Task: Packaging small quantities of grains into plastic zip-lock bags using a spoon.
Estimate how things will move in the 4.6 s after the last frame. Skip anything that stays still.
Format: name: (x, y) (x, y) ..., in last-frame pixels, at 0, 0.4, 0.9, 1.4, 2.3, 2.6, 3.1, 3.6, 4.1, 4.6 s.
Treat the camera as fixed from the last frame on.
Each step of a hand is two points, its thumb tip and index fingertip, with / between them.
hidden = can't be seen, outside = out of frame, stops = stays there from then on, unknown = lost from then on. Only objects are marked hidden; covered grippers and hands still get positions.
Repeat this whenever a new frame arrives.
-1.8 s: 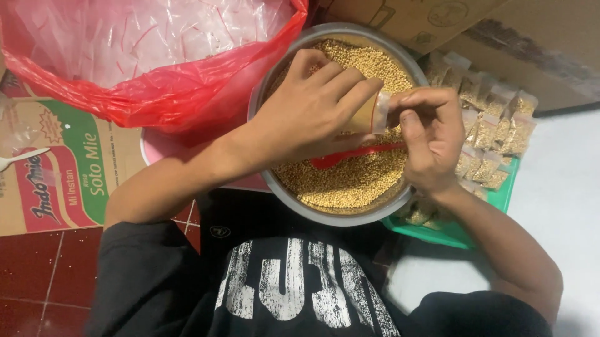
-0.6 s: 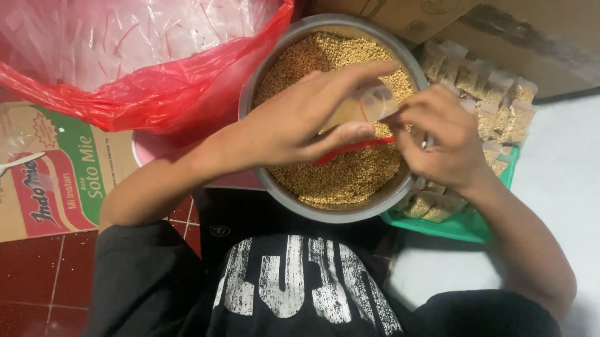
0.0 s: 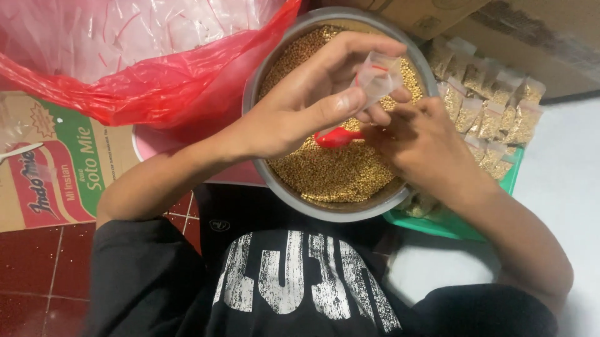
small clear zip-lock bag: (372, 82) (370, 68) (362, 100) (358, 122) (371, 66) (355, 43) (364, 62) (361, 108) (361, 114) (366, 97)
red plastic spoon: (358, 136) (336, 142) (391, 143) (420, 120) (405, 107) (357, 131) (374, 130) (450, 105) (416, 103) (489, 73)
left hand: (361, 100)/(397, 49) (360, 89)/(389, 36) (362, 114)/(375, 61) (362, 135)/(375, 83) (368, 91)/(384, 22) (344, 70)/(361, 2) (356, 74)/(381, 32) (363, 115)/(377, 70) (359, 130)/(378, 82) (355, 106)/(388, 58)
right hand: (370, 149)/(364, 131) (349, 155)/(337, 136) (400, 157)/(390, 135) (435, 129)/(425, 111) (417, 89)/(411, 97) (357, 138)/(356, 134) (377, 138)/(370, 124) (479, 109)/(461, 93) (456, 90)/(436, 82) (548, 68)/(519, 49)

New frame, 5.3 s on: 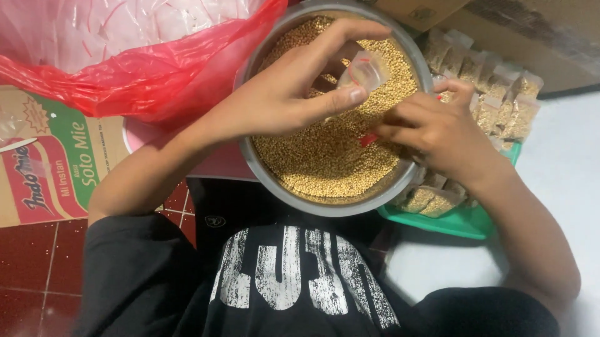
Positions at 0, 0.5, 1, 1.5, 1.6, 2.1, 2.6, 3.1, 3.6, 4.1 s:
small clear zip-lock bag: (361, 75) (362, 112) (366, 111) (354, 93) (355, 99) (354, 114) (370, 96) (361, 103) (366, 128) (366, 136)
red plastic spoon: (373, 137) (444, 97) (448, 103) (349, 151) (342, 149) stops
left hand: (357, 94)/(380, 32) (362, 124)/(380, 65) (353, 118)/(389, 80) (348, 90)/(383, 39) (355, 99)/(388, 43) (351, 117)/(386, 51) (358, 93)/(352, 83) (360, 91)/(352, 89) (354, 123)/(337, 110) (369, 134)/(338, 116)
right hand: (381, 146)/(372, 135) (484, 95)/(463, 83) (515, 91)/(468, 86) (371, 146)/(379, 139) (398, 115)/(402, 124) (366, 112)/(366, 99) (376, 93)/(382, 88) (369, 105)/(373, 100) (373, 129)/(379, 128) (389, 149)/(400, 154)

